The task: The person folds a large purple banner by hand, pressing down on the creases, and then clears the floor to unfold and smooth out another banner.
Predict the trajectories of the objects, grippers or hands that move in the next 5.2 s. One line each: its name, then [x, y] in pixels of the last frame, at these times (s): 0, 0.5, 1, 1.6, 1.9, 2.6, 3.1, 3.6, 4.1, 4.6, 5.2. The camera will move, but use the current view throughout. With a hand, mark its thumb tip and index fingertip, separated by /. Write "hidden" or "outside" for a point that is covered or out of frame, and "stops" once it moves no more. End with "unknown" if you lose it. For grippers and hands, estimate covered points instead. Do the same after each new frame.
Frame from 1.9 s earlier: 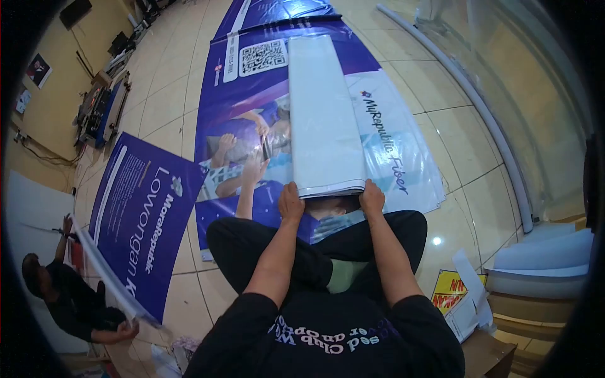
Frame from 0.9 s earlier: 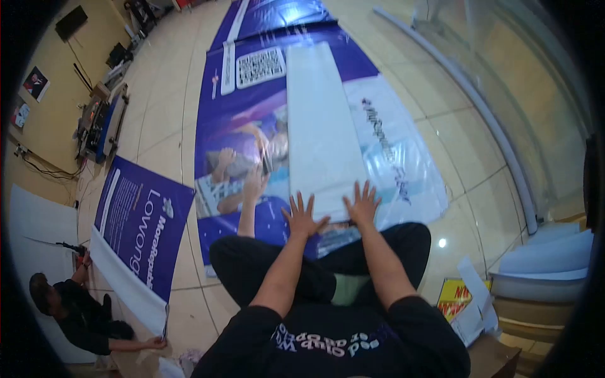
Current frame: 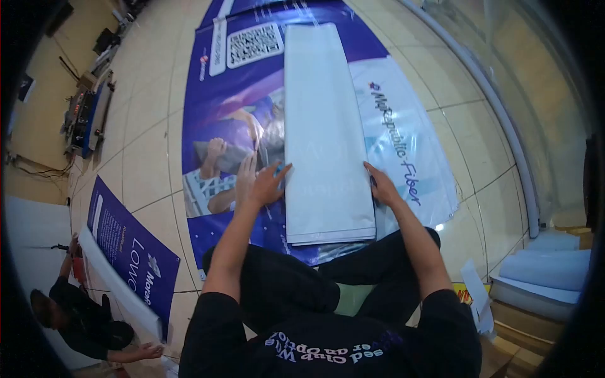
folded white-backed banner: [324, 130] [325, 130] [320, 96] [322, 125] [323, 145] [320, 107] [327, 179] [328, 174] [327, 170] [325, 161] [330, 172]
left hand: [282, 191]/[289, 166] [292, 176]/[305, 162] [285, 136]/[282, 144] [280, 183]/[278, 190] [265, 203]/[280, 171] [277, 140]/[283, 149] [285, 216]/[272, 223] [286, 166]/[284, 172] [281, 164]/[277, 162] [281, 182]/[292, 147] [289, 197]/[281, 199]
right hand: [371, 187]/[367, 163] [370, 168]/[355, 156] [362, 133]/[365, 142] [366, 180]/[369, 190] [384, 211]/[368, 180] [367, 142]/[363, 144] [369, 225]/[377, 222] [367, 182]/[370, 177] [370, 179]/[377, 160] [370, 193]/[362, 155] [370, 192]/[375, 196]

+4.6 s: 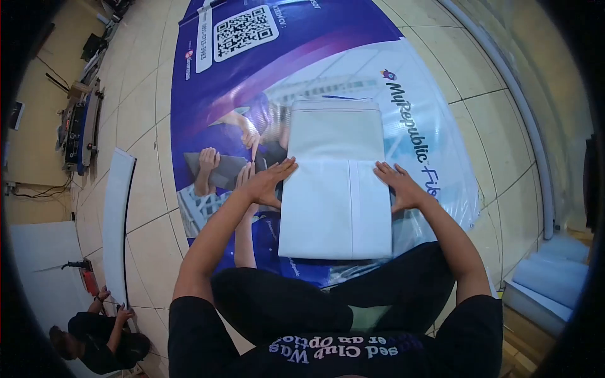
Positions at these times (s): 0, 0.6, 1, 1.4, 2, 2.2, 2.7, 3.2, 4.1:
folded white-backed banner: [336, 181] [342, 193] [338, 199] [339, 200] [345, 264] [345, 281] [329, 162] [336, 180] [383, 200]
left hand: [284, 205]/[295, 162] [294, 220]/[286, 219] [314, 208]/[304, 188] [314, 209]/[302, 188] [294, 259]/[279, 248] [267, 250]/[279, 249] [310, 167]/[284, 163] [304, 198]/[289, 204] [333, 184]/[315, 176]
right hand: [388, 211]/[379, 167] [388, 211]/[394, 213] [369, 208]/[389, 188] [368, 209]/[391, 189] [394, 271]/[405, 247] [403, 263]/[412, 235] [359, 162]/[386, 151] [382, 218]/[405, 211] [373, 245]/[398, 236]

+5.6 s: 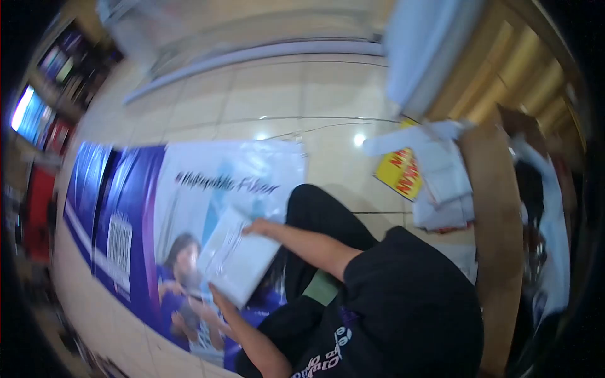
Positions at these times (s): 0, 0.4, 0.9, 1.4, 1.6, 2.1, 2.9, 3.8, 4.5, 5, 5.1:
folded white-backed banner: [237, 256] [247, 219] [442, 171] hidden hidden hidden hidden hidden hidden hidden hidden
left hand: [211, 282]/[220, 278] [197, 279]/[193, 266] [207, 334]/[206, 327] outside outside unknown
right hand: [242, 235]/[252, 225] [285, 209]/[278, 185] [458, 189]/[453, 193] [371, 148]/[376, 121] [251, 185]/[237, 147] [249, 254]/[236, 247] [242, 234]/[239, 228] [241, 217]/[240, 214] [241, 221]/[238, 216] unknown

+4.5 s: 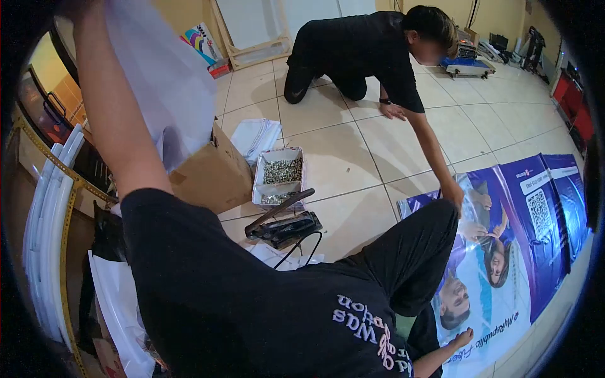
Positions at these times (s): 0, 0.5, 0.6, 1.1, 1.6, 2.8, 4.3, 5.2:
long white paper sheet: [163, 85] [370, 185] [422, 216] [325, 320] [329, 327] [443, 296] [444, 318] [435, 254]
purple MyRepublic Fiber banner: hidden hidden hidden [444, 264] [444, 264] [444, 264] [444, 264] [489, 217]

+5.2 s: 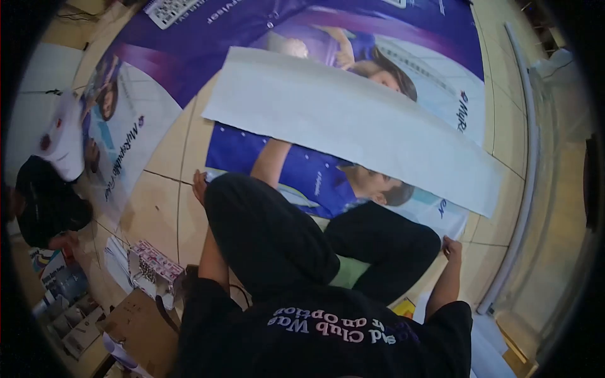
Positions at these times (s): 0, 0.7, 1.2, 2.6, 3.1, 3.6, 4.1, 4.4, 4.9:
long white paper sheet: [359, 123] [359, 123] [359, 123] [359, 123] [359, 123] [432, 107] [403, 105] [379, 89] [381, 92]
purple MyRepublic Fiber banner: [378, 57] [344, 52] [383, 66] [401, 96] [382, 53] [395, 70] [380, 82] [367, 71] [368, 76]
left hand: [226, 174]/[209, 167] [197, 145]/[193, 140] [168, 150]/[168, 149] [159, 148]/[160, 141] [211, 46]/[203, 47] [196, 128]/[196, 135] [197, 129]/[200, 129] [202, 110]/[211, 111] [216, 105]/[219, 102]
right hand: [445, 236]/[447, 240] [481, 209]/[481, 212] [500, 233]/[499, 230] [500, 265]/[500, 258] [507, 188]/[506, 189] [466, 223]/[461, 226] [472, 214]/[468, 212] [479, 201]/[473, 202] [476, 199]/[470, 198]

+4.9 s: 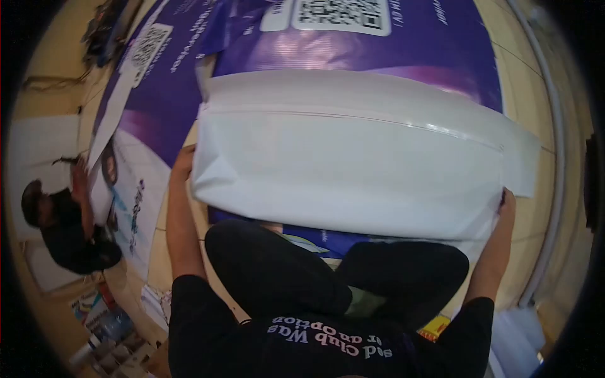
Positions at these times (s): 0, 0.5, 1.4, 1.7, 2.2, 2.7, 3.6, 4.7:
long white paper sheet: [373, 94] [514, 206] [516, 204] [518, 212] [513, 215] [514, 214] [514, 214] [504, 203]
left hand: [205, 153]/[208, 149] [193, 207]/[199, 205] [193, 207]/[192, 217] [193, 206]/[192, 218] [194, 207]/[193, 220] [206, 220]/[189, 209] [208, 210]/[195, 198] [490, 248]/[500, 232]
right hand: [505, 187]/[499, 186] [494, 236]/[490, 239] [498, 239]/[494, 242] [488, 237]/[487, 239] [486, 246]/[487, 248] [479, 247]/[492, 240] [475, 247]/[491, 245] [515, 239]/[519, 238]

